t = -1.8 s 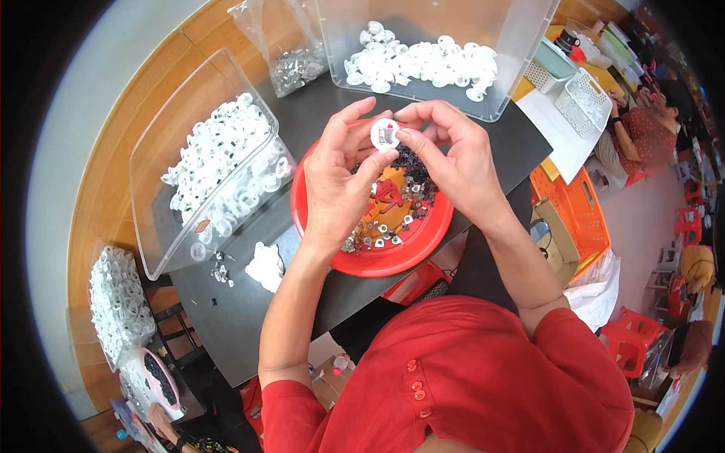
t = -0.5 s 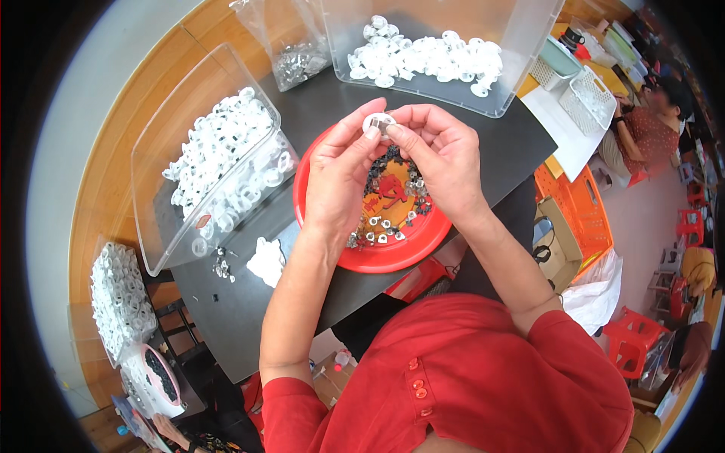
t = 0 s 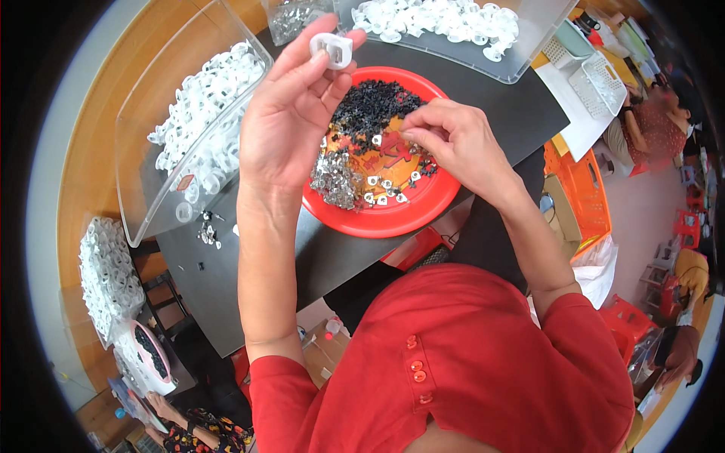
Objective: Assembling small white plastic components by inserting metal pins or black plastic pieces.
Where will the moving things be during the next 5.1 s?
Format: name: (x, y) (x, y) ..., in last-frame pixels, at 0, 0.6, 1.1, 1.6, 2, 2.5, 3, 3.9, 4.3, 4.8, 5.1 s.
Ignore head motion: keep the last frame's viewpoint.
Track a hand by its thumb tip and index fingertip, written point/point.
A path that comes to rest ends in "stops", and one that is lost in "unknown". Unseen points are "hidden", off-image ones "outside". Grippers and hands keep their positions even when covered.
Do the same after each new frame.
white round plastic component: (332, 50) (325, 51) (320, 50) (350, 65) (380, 102) (383, 98) hidden hidden (402, 91) (408, 87) (401, 82)
small black plastic piece: hidden hidden hidden hidden (415, 101) (416, 96) (406, 87) (407, 91) (417, 88) (409, 85) (401, 83)
left hand: (315, 57)/(327, 25) (306, 62)/(317, 27) (302, 46)/(313, 28) (334, 50)/(352, 42) (406, 103)/(404, 101) (407, 100)/(404, 102) (394, 81)/(403, 95) (398, 84)/(407, 104) (391, 82)/(411, 71) (394, 84)/(403, 71) (390, 82)/(397, 70)
right hand: (418, 133)/(412, 128) (427, 156)/(428, 148) (423, 179)/(422, 172) (421, 170)/(423, 165) (426, 105)/(419, 101) (431, 95)/(422, 92) (433, 95)/(432, 83) (430, 94)/(432, 84) (431, 99)/(438, 90) (429, 94)/(438, 89) (419, 91)/(429, 84)

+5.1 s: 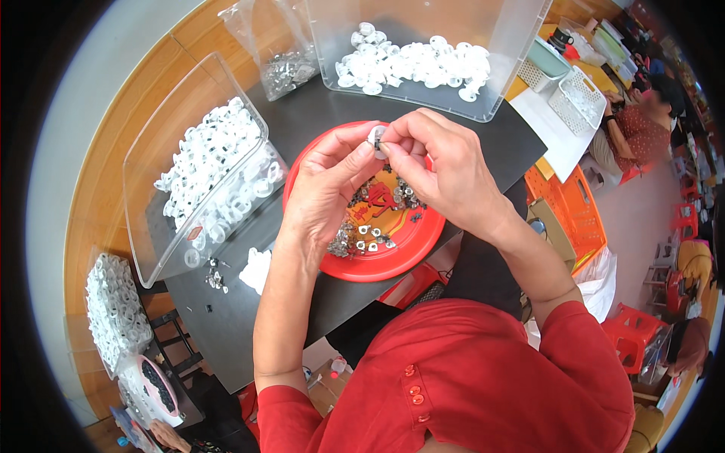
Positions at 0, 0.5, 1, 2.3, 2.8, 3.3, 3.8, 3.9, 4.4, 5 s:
white round plastic component: (378, 140) (367, 128) (363, 130) hidden hidden hidden hidden hidden hidden hidden
white round plastic component: hidden hidden hidden hidden hidden hidden (418, 89) (400, 100) (342, 184) (306, 245)
left hand: (369, 141)/(375, 128) (361, 134)/(365, 118) (356, 129)/(360, 115) (202, 128)/(240, 101) (218, 123)/(256, 102) (233, 121)/(270, 106) (258, 116)/(297, 106) (291, 116)/(323, 108) (332, 184)/(346, 169) (301, 239)/(314, 233)
right hand: (394, 148)/(402, 141) (378, 141)/(385, 136) (390, 146)/(387, 138) (429, 158)/(425, 155) (407, 183)/(403, 181) (437, 77)/(441, 64) (424, 92)/(425, 95) (417, 99)/(414, 109) (396, 164)/(377, 179) (374, 183)/(374, 181)

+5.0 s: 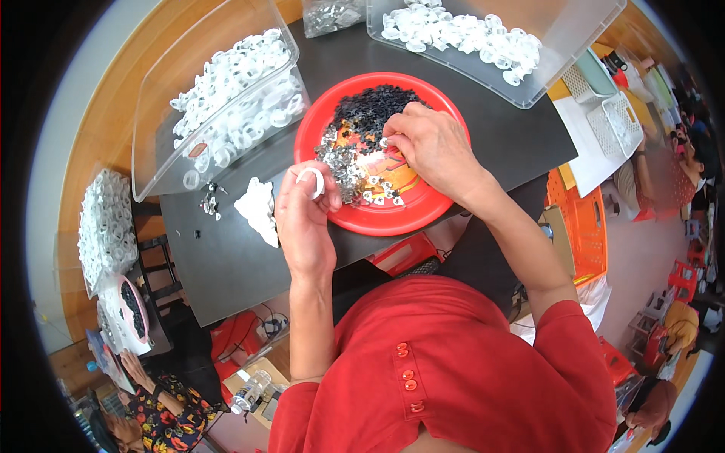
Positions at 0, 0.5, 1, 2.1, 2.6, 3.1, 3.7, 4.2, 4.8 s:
white round plastic component: (310, 182) (329, 195) (333, 190) (347, 192) (356, 177) (363, 183) (401, 225) (395, 252) (402, 268)
small metal insert: hidden hidden (382, 148) (368, 163) (367, 171) hidden hidden hidden hidden
left hand: (307, 174)/(322, 171) (329, 173)/(346, 181) (346, 172)/(350, 169) (359, 173)/(364, 174) (345, 170)/(360, 141) (357, 186)/(357, 169) (378, 224)/(390, 206) (372, 252)/(391, 217) (392, 271)/(400, 239)
right hand: (397, 137)/(397, 136) (393, 142)/(394, 138) (385, 148)/(383, 147) (378, 164)/(379, 164) (383, 170)/(389, 168) (389, 195)/(389, 188) (412, 238)/(425, 226) (443, 229)/(449, 214) (465, 185)/(468, 173)

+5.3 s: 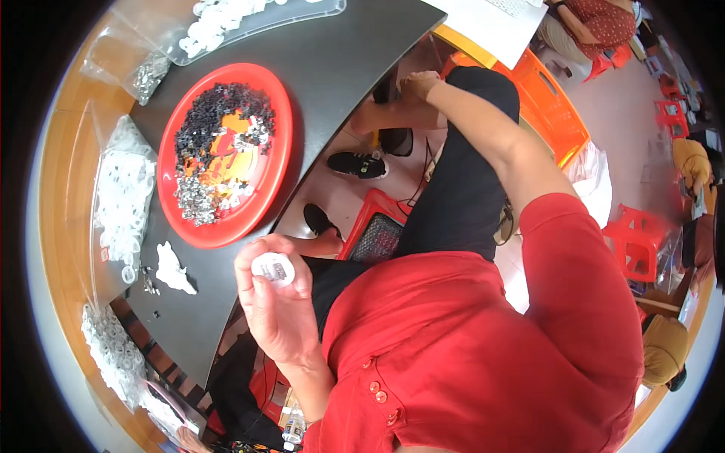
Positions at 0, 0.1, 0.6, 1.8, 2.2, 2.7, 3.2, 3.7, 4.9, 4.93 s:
white round plastic component: (273, 271) (270, 280) (268, 313) (248, 344) (247, 341) (242, 337) (246, 331) (239, 322) (249, 338) (251, 339)
left hand: (259, 283)/(258, 234) (259, 291)/(257, 242) (253, 326)/(246, 279) (236, 357)/(223, 317) (233, 356)/(222, 315) (228, 352)/(217, 310) (229, 346)/(219, 301) (226, 339)/(212, 294) (244, 346)/(232, 325) (245, 345)/(233, 325)
right hand: (410, 92)/(411, 85) (405, 95)/(405, 89) (406, 104)/(406, 95) (409, 129)/(403, 117) (407, 130)/(401, 118) (393, 121)/(393, 109) (406, 102)/(407, 76) (419, 106)/(415, 91) (391, 152)/(389, 113) (393, 150)/(390, 112)

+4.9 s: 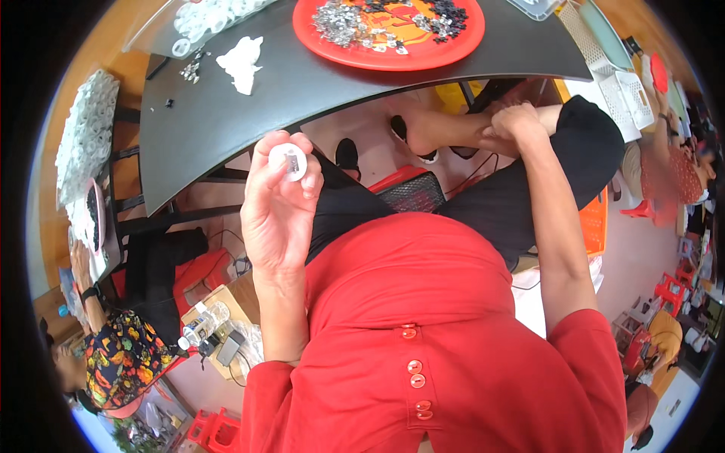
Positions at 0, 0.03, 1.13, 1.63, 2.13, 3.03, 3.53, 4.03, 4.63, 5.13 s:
white round plastic component: (288, 162) (288, 164) (323, 216) (343, 211) (342, 211) (343, 202) (343, 200) (318, 202) (326, 214) (312, 237)
left hand: (275, 165)/(281, 136) (277, 165)/(282, 137) (320, 215)/(327, 202) (336, 212)/(346, 199) (333, 213)/(342, 198) (333, 198)/(344, 186) (333, 200)/(343, 184) (309, 201)/(317, 185) (317, 214)/(324, 198) (305, 240)/(307, 219)
right hand: (480, 136)/(495, 110) (482, 137)/(496, 111) (499, 94)/(501, 87) (460, 109)/(458, 107) (509, 122)/(510, 122) (473, 149)/(474, 112) (452, 157)/(451, 136) (467, 121)/(479, 120) (527, 26)/(538, 43) (518, 28)/(535, 42)

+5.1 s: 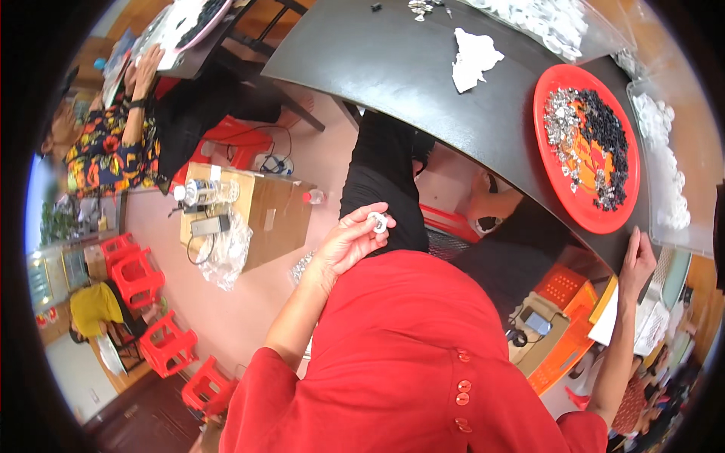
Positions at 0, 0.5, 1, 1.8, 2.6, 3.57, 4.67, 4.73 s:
white round plastic component: (377, 222) (358, 246) (358, 244) (358, 241) (355, 242) (356, 240) stops
left hand: (370, 219)/(385, 204) (353, 245)/(362, 230) (351, 243)/(363, 229) (352, 241)/(365, 228) (351, 241)/(358, 229) (350, 241)/(362, 225) stops
right hand: (637, 230)/(636, 248) (638, 230)/(636, 251) (646, 232)/(643, 251) (652, 230)/(647, 242) (651, 231)/(644, 244) (651, 235)/(651, 238) (652, 234)/(646, 246) (652, 234)/(646, 246)

